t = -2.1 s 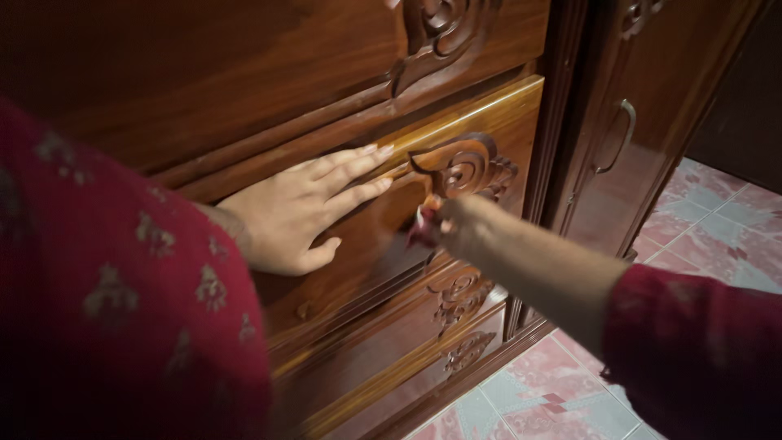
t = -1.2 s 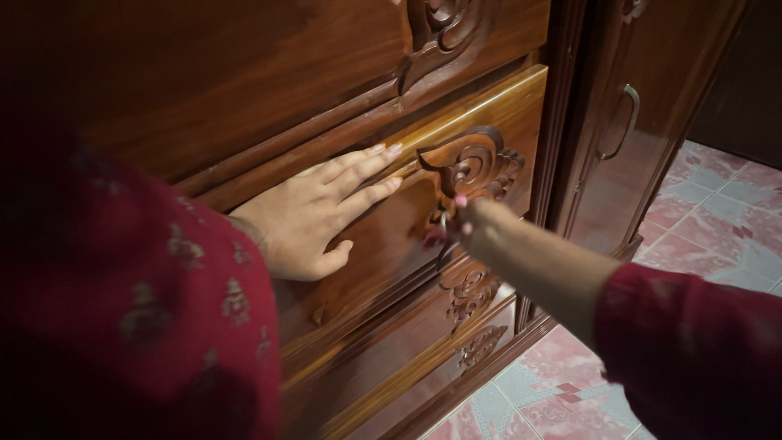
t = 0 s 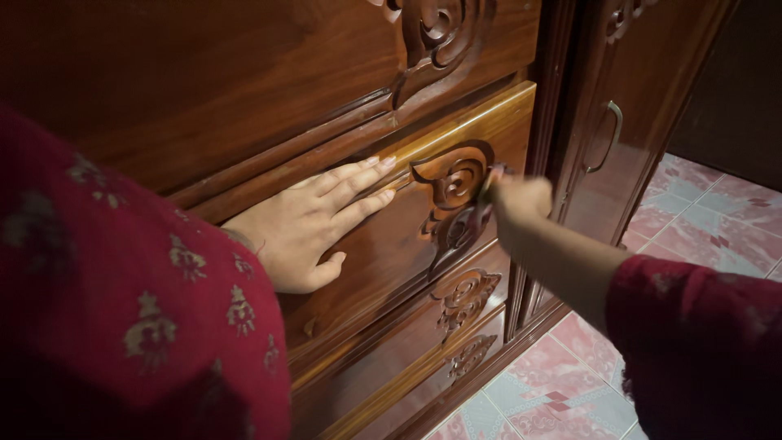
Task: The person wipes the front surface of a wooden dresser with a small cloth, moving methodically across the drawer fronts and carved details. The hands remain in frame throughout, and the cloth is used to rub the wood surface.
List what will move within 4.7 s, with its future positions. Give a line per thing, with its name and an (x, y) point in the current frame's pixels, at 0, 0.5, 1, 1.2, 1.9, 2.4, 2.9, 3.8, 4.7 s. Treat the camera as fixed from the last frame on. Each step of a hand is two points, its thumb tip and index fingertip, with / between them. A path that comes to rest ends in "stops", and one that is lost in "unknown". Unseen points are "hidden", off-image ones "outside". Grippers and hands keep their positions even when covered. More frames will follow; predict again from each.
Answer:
small multicolored cloth: (487, 196) (490, 198) (496, 177) (494, 213) (496, 207) (492, 198) (489, 207) stops
right hand: (499, 173)/(495, 179) (509, 177)/(507, 179) (512, 161)/(508, 171) (514, 175)/(511, 186) (506, 200)/(505, 201) (503, 191)/(502, 193) (497, 200)/(500, 204) stops

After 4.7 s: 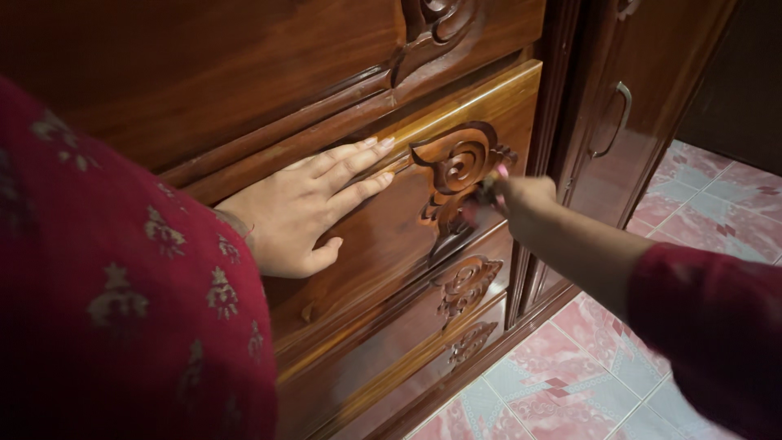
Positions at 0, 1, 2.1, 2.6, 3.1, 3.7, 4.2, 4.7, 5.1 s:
small multicolored cloth: (487, 192) (469, 205) (456, 209) (489, 198) (472, 207) (461, 220) (421, 226) (430, 254) (433, 253)
right hand: (495, 187)/(497, 191) (482, 192)/(484, 196) (470, 212)/(470, 211) (503, 193)/(498, 190) (478, 208)/(468, 208) (481, 207)/(467, 210) (442, 209)/(439, 208) (441, 249)/(433, 250) (440, 237)/(432, 242)

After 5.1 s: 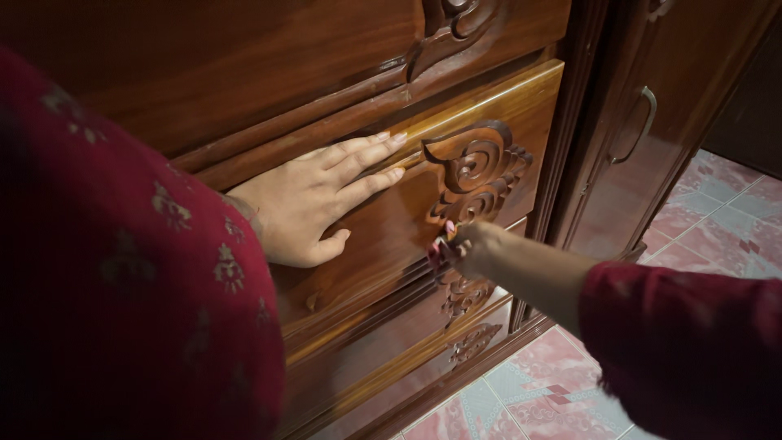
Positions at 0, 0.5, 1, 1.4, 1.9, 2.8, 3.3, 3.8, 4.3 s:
small multicolored cloth: (444, 247) (440, 239) (445, 219) (444, 241) (468, 220) (454, 222) (433, 259) (429, 243) (435, 237)
right hand: (452, 231)/(443, 236) (445, 220)/(437, 224) (459, 208)/(451, 209) (458, 228)/(449, 230) (484, 195)/(478, 191) (470, 206)/(466, 205) (443, 229)/(429, 235) (442, 214)/(431, 214) (446, 211)/(440, 211)

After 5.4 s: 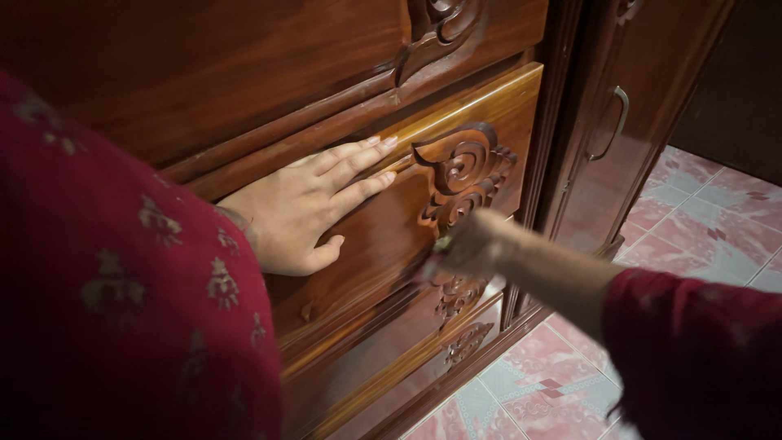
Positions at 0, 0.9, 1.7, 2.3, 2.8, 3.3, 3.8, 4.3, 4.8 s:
small multicolored cloth: (431, 259) (466, 220) (419, 199) (407, 188) (382, 196) (344, 233) (309, 256) (428, 192) (397, 187)
left hand: (339, 238)/(389, 173) (337, 237)/(390, 176) (344, 236)/(394, 173) (326, 257)/(361, 188) (280, 292)/(312, 215) (226, 313)/(255, 230) (214, 320)/(251, 234) (201, 325)/(246, 254) (203, 333)/(240, 286)
right hand: (450, 230)/(438, 239) (478, 211)/(468, 211) (430, 173)/(442, 165) (415, 164)/(428, 155) (394, 169)/(403, 164) (361, 194)/(373, 199) (329, 229)/(326, 233) (432, 176)/(430, 176) (389, 158)/(404, 144)

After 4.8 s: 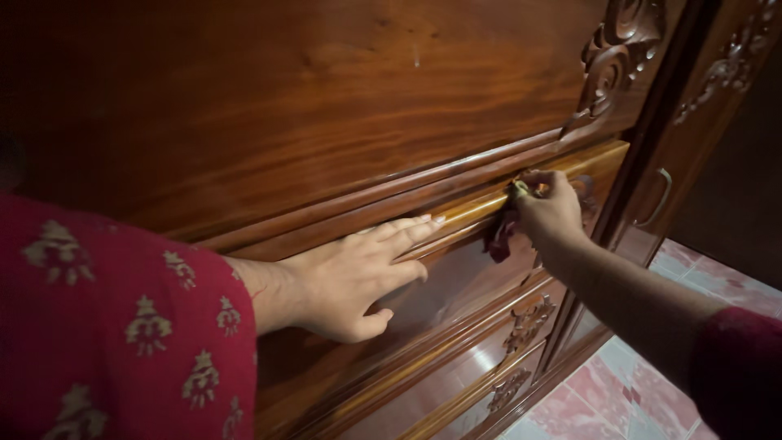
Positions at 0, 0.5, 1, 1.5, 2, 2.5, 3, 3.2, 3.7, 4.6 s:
small multicolored cloth: (510, 214) (492, 217) (446, 242) (499, 253) (504, 252) (481, 274) (415, 316) (475, 272) (435, 276) (493, 275)
left hand: (384, 317)/(416, 278) (382, 318)/(405, 280) (391, 318)/(425, 271) (391, 316)/(429, 271) (391, 316)/(421, 277) (392, 317)/(402, 292) (392, 314)/(397, 292) (388, 315)/(397, 289) (386, 314)/(410, 279) (393, 312)/(414, 286)
right hand: (509, 191)/(515, 181) (492, 209)/(498, 196) (456, 240)/(480, 213) (509, 235)/(510, 246) (521, 228)/(509, 241) (489, 242)/(479, 248) (437, 291)/(426, 295) (478, 255)/(473, 253) (451, 258)/(444, 255) (514, 242)/(509, 242)

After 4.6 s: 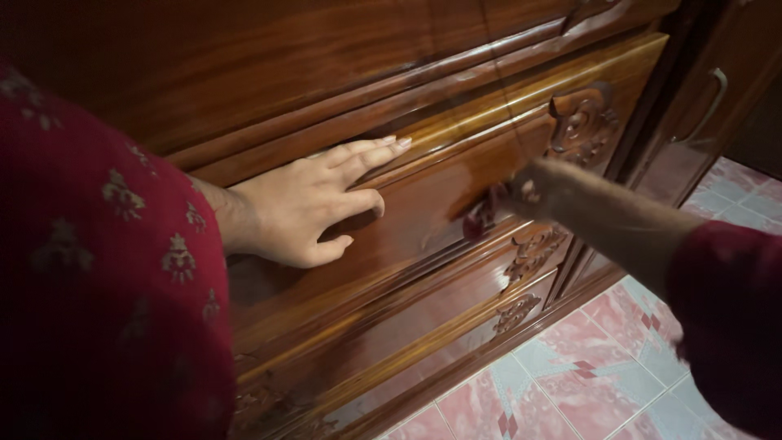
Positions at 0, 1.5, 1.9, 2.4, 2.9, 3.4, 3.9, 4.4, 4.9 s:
small multicolored cloth: (489, 209) (485, 204) (548, 150) (532, 172) (534, 158) (483, 193) (440, 166) (398, 260) (512, 230)
right hand: (514, 173)/(510, 174) (508, 180)/(502, 184) (532, 151)/(526, 154) (506, 189)/(513, 184) (518, 177)/(526, 159) (503, 176)/(504, 181) (460, 151)/(451, 150) (422, 249)/(408, 252) (528, 210)/(513, 214)

